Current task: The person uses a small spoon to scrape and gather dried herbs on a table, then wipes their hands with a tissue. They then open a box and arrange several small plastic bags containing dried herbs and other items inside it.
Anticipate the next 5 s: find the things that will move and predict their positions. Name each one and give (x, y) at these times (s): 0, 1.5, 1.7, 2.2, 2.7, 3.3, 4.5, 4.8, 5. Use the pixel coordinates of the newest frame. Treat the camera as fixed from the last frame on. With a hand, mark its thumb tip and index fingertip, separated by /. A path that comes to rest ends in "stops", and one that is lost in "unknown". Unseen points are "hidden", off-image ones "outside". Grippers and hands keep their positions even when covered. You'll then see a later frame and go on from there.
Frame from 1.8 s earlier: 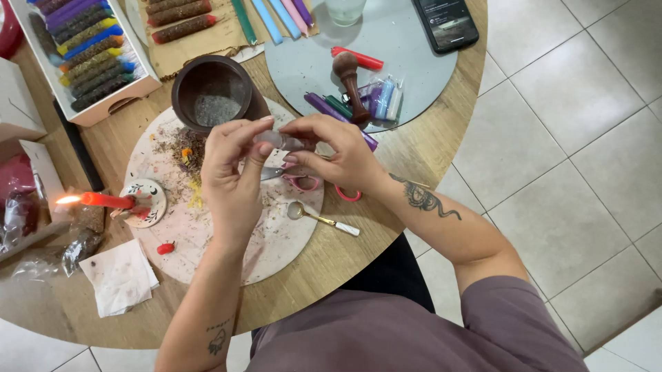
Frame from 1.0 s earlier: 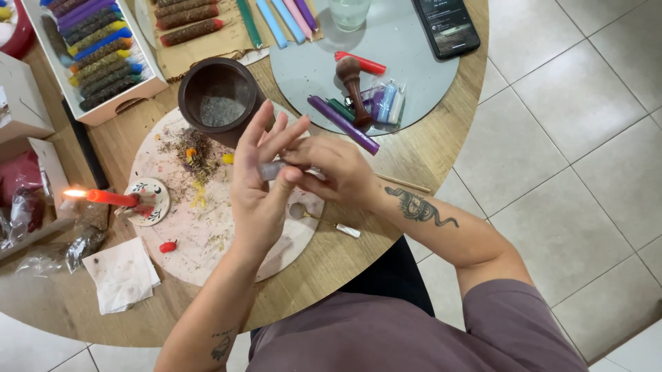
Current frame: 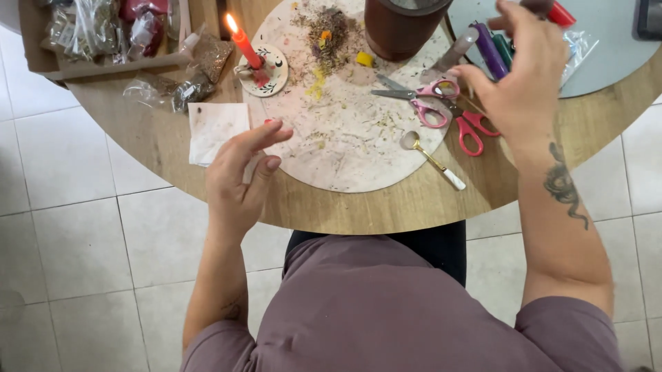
small gold spoon with white handle: (433, 160) (388, 185) (388, 184) (425, 146) (413, 143) (410, 123) (370, 103) (405, 139) (413, 149)
left hand: (275, 154)/(276, 124) (390, 202)/(406, 139) (387, 193)/(400, 129) (378, 192)/(377, 155) (402, 240)/(402, 169) (395, 232)/(401, 170) stops
right hand: (449, 66)/(501, 6) (393, 196)/(400, 193) (393, 196)/(399, 194) (445, 163)/(430, 152) (427, 161)/(409, 146) (430, 142)/(410, 120) (388, 112)/(367, 99) (421, 151)/(400, 137) (426, 163)/(409, 152)

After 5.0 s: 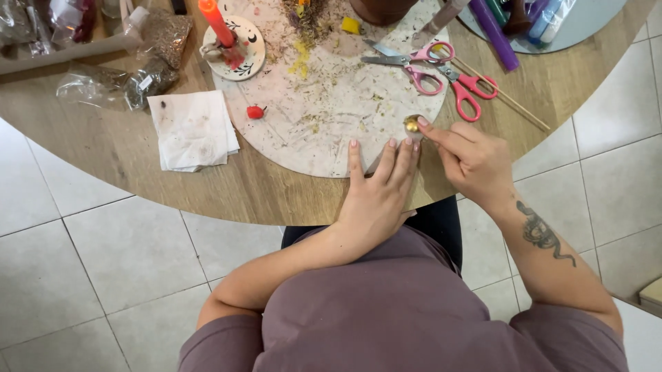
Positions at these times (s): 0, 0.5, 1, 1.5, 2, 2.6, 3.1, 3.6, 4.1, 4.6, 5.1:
small gold spoon with white handle: (419, 126) (367, 83) (409, 136) (368, 98) (393, 140) (404, 149) (363, 131) (379, 150) (314, 104) (331, 129) (357, 157)
left hand: (410, 213)/(416, 152) (407, 215)/(413, 162) (405, 215)/(405, 156) (406, 218)/(402, 163) (394, 219)/(393, 164) (386, 228)/(381, 175) (396, 229)/(382, 175) (385, 238)/(370, 175) (379, 233)/(367, 175) (371, 224)/(365, 177) (371, 220)/(361, 175)
right hand: (439, 140)/(421, 130) (384, 90)/(365, 83) (424, 146)/(409, 140) (390, 104)/(368, 94) (408, 143)/(394, 141) (419, 153)/(404, 145) (380, 137)/(365, 132) (398, 157)/(379, 149) (336, 109)/(318, 103) (353, 136)/(335, 129) (377, 167)/(361, 160)

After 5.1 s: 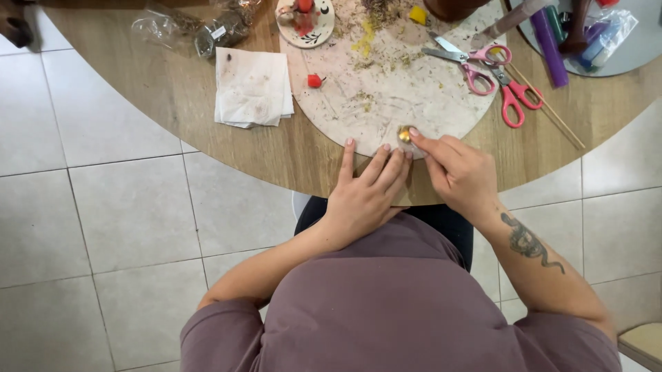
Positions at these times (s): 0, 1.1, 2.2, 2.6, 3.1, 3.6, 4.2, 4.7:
small gold spoon with white handle: (412, 136) (374, 116) (456, 119) (456, 119) (451, 109) (446, 99) (485, 62) (559, 47)
light pink scissors: (469, 60) (469, 60) (469, 60) (469, 60) (469, 60) (469, 60) (482, 67) (543, 69)
left hand: (405, 205)/(408, 158) (408, 197)/(402, 166) (352, 124)/(327, 81) (356, 129)/(317, 81) (364, 135)/(318, 80) (375, 156)/(350, 96) (442, 200)/(462, 133) (472, 203)/(503, 133)
right hand: (426, 152)/(412, 142) (388, 123)/(373, 116) (365, 158)/(349, 109) (345, 136)/(327, 82) (384, 96)/(379, 35) (425, 109)/(446, 63) (472, 86)/(494, 68) (532, 79)/(546, 68)

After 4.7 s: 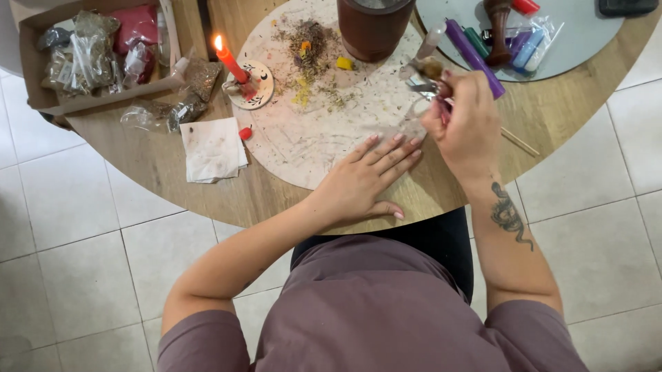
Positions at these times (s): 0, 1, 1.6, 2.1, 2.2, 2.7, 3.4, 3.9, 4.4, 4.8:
small gold spoon with white handle: (437, 72) (510, 96) (448, 108) (406, 116) (407, 118) (384, 106) (336, 80) (349, 108) (340, 128) (303, 97)
light pink scissors: (440, 91) (499, 113) (462, 118) stops
loose dried herbs: (307, 57) (307, 57) (307, 57) (307, 57) (307, 57) (307, 57) (302, 57) (296, 58) stops
left hand: (405, 223)/(419, 153) (390, 145)/(369, 85) (397, 183)/(394, 147) (407, 205)/(401, 151) (408, 206)/(402, 150) (407, 208)/(402, 151) (407, 207)/(400, 153) (387, 208)/(380, 169) (384, 213)/(377, 175) (381, 217)/(376, 175)
right hand: (435, 100)/(445, 88) (496, 116)/(497, 108) (464, 124)/(490, 78) (429, 122)/(414, 113) (426, 121)/(411, 113) (406, 110)/(391, 108) (363, 85)/(345, 72) (376, 120)/(356, 110) (366, 137)/(348, 127) (327, 107)/(312, 95)

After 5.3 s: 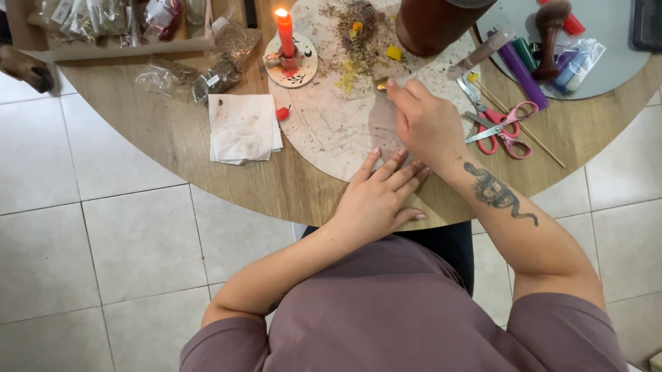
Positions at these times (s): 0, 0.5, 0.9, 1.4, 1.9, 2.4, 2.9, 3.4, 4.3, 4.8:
small gold spoon with white handle: (386, 87) (384, 123) (363, 86) (348, 85) (345, 96) (359, 108) (350, 72) (360, 75) (352, 67) (384, 96)
left hand: (427, 217)/(424, 173) (423, 214)/(419, 178) (423, 224)/(424, 179) (406, 214)/(403, 171) (406, 216)/(399, 176) (404, 214)/(400, 174) (404, 216)/(404, 170) (409, 216)/(407, 167) (412, 208)/(409, 162) (419, 206)/(413, 163)
right hand: (401, 102)/(388, 88) (403, 140)/(387, 128) (379, 97)/(366, 87) (365, 97)/(353, 90) (360, 109)/(346, 100) (379, 118)/(364, 108) (368, 83)/(355, 77) (380, 86)/(364, 77) (369, 81)/(355, 67) (396, 106)/(389, 102)

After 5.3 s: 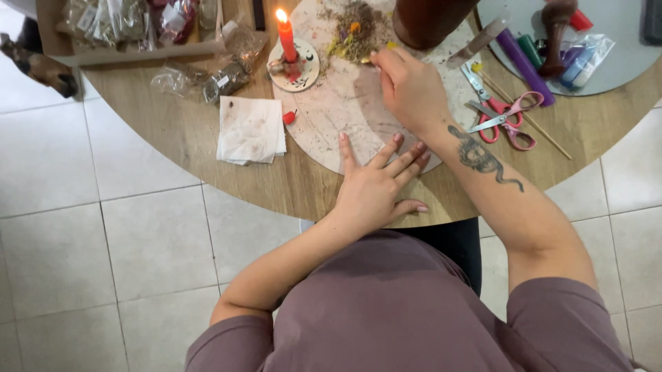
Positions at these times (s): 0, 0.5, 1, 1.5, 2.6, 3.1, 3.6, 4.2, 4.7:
small gold spoon with white handle: (369, 60) (375, 53) (399, 96) (361, 47) hidden (490, 38) (454, 74) (476, 151) (476, 151)
left hand: (427, 208)/(427, 154) (431, 206)/(429, 150) (428, 207)/(423, 155) (430, 211)/(429, 152) (434, 203)/(434, 151) (399, 55)/(388, 54) (390, 52)/(389, 52) (336, 97)/(406, 62) (419, 132)/(425, 103)
right hand: (383, 65)/(373, 65) (398, 66)/(383, 58) (420, 111)/(411, 105) (378, 53)/(371, 55) (403, 60)/(398, 56) (433, 58)/(428, 57) (417, 80)/(423, 75) (368, 146)/(351, 94) (447, 75)/(446, 70)

